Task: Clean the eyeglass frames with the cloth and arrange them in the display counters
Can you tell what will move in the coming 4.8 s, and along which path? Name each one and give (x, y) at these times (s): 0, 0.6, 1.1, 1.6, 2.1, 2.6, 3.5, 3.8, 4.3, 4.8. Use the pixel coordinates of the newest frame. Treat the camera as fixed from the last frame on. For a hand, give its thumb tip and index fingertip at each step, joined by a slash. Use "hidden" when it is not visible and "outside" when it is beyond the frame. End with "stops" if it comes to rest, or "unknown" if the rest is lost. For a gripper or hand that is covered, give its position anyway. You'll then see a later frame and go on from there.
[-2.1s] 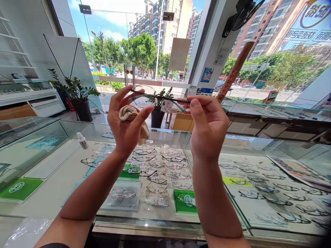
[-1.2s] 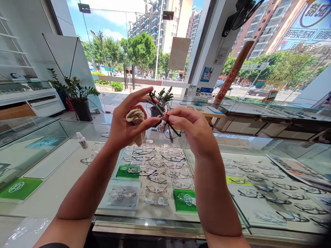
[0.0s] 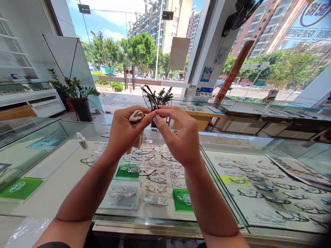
beige cleaning cloth: (137, 122) (126, 128) (112, 135) hidden hidden hidden (121, 120) (137, 141) (142, 153) (142, 153)
black-framed eyeglasses: (152, 101) (145, 131) (116, 137) (118, 134) stops
thin metal-rimmed eyeglasses: hidden hidden hidden hidden hidden hidden (128, 121) (148, 131) (155, 145) (154, 144)
left hand: (159, 114)/(153, 117) (137, 129)/(134, 132) (112, 141)/(111, 141) (112, 143)/(109, 139) (110, 138)/(109, 136) unknown
right hand: (158, 118)/(151, 117) (169, 134)/(173, 137) (158, 138)/(171, 146) (160, 139)/(167, 146) (164, 139)/(168, 144) (172, 152)/(179, 156) (159, 156)/(166, 163) (155, 138)/(156, 142) (153, 144)/(154, 148) (155, 143)/(155, 147)

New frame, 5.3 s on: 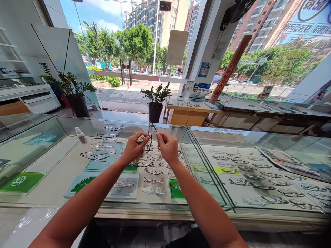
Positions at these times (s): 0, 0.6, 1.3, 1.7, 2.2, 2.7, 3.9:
beige cleaning cloth: (140, 144) (142, 143) (144, 146) (143, 145) (138, 140) (140, 142) (147, 189)
thin metal-rimmed eyeglasses: (152, 136) (151, 137) (154, 137) (154, 137) (145, 129) (149, 133) (176, 127)
left hand: (150, 137)/(149, 139) (150, 138)/(149, 140) (154, 141)/(150, 143) (151, 139)/(149, 141) (143, 133)/(142, 135) (148, 136)/(147, 138) (161, 190)/(161, 188)
right hand: (156, 134)/(155, 137) (162, 131)/(171, 122) (155, 135)/(164, 125) (162, 137)/(163, 123) (164, 138)/(161, 126) (150, 142)/(150, 131) (161, 134)/(160, 129)

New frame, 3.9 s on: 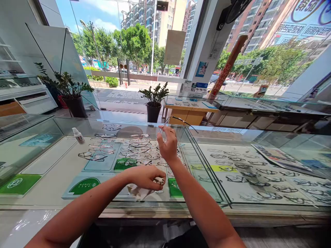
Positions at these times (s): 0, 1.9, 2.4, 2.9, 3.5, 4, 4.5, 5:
thin metal-rimmed eyeglasses: (173, 126) (171, 124) (160, 130) (150, 137) (147, 138) (145, 138) (146, 138) (150, 135)
small white spray bottle: (78, 136) hidden (126, 137) (124, 139) (129, 142) (131, 143) (133, 143) (110, 132)
right hand: (159, 133)/(157, 128) (160, 134)/(157, 130) (153, 138)/(149, 138) (149, 141)/(144, 144) (144, 147)/(139, 150) (141, 149)/(138, 152) (144, 147)/(140, 149) (151, 139)/(147, 141)

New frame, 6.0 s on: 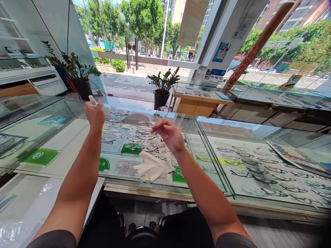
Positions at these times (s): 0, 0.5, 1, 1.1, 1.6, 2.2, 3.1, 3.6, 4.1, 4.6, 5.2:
beige cleaning cloth: (154, 167) (154, 167) (154, 167) (154, 167) (155, 171) (149, 164) (151, 133) (154, 142) (145, 133) (150, 134) (155, 135)
thin metal-rimmed eyeglasses: (161, 125) (163, 133) (164, 133) (165, 133) (172, 131) (173, 130) (168, 128) (168, 124) (163, 122) (163, 122) (160, 124)
small white spray bottle: (93, 103) (86, 113) (84, 114) (85, 115) (89, 118) stops
left hand: (99, 106)/(95, 105) (95, 118)/(87, 113) (97, 118)/(88, 110) (94, 114)/(83, 108) (162, 172)/(162, 162) (158, 156)/(155, 154) (153, 130)/(152, 129) (157, 138)/(162, 135) (149, 122)/(150, 124) (153, 122)/(151, 126) (154, 124)/(151, 125)
right hand: (163, 125)/(159, 127) (167, 129)/(165, 134) (167, 130)/(165, 136) (168, 130)/(165, 135) (176, 127)/(172, 132) (177, 126)/(174, 131) (174, 123)/(171, 125) (173, 120)/(169, 120) (172, 119)/(167, 119) (172, 119)/(168, 119) (165, 122)/(162, 122)

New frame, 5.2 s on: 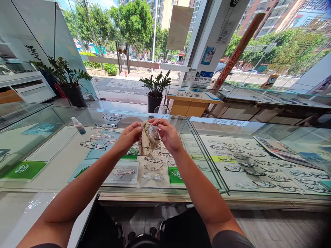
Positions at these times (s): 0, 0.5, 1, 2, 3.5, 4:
left hand: (147, 128)/(144, 129) (145, 127)/(144, 127) (148, 131)/(145, 129) (150, 132)/(150, 137) (153, 137)/(152, 129) (148, 130)/(152, 131)
right hand: (158, 125)/(154, 125) (157, 125)/(153, 126) (153, 127)/(149, 127) (150, 128)/(147, 128) stops

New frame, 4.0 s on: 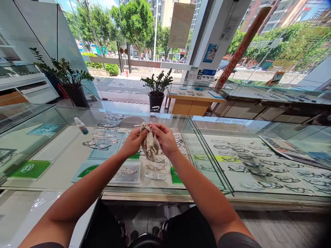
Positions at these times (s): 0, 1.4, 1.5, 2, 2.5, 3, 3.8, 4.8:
beige cleaning cloth: (149, 141) (140, 133) (141, 133) (143, 134) (143, 133) (142, 136) (144, 132) (145, 136)
left hand: (151, 130)/(154, 131) (135, 117)/(138, 125) (135, 117)/(138, 124) (148, 132)/(147, 130) (149, 133)/(146, 125) (149, 130)/(144, 130) (147, 131)/(146, 124) (145, 124)/(144, 129)
right hand: (152, 127)/(151, 128) (150, 130)/(150, 133) (149, 132)/(149, 134) (147, 134)/(149, 137) (147, 134)/(149, 136) (144, 137)/(143, 137) (148, 131)/(151, 136) (148, 134)/(152, 138)

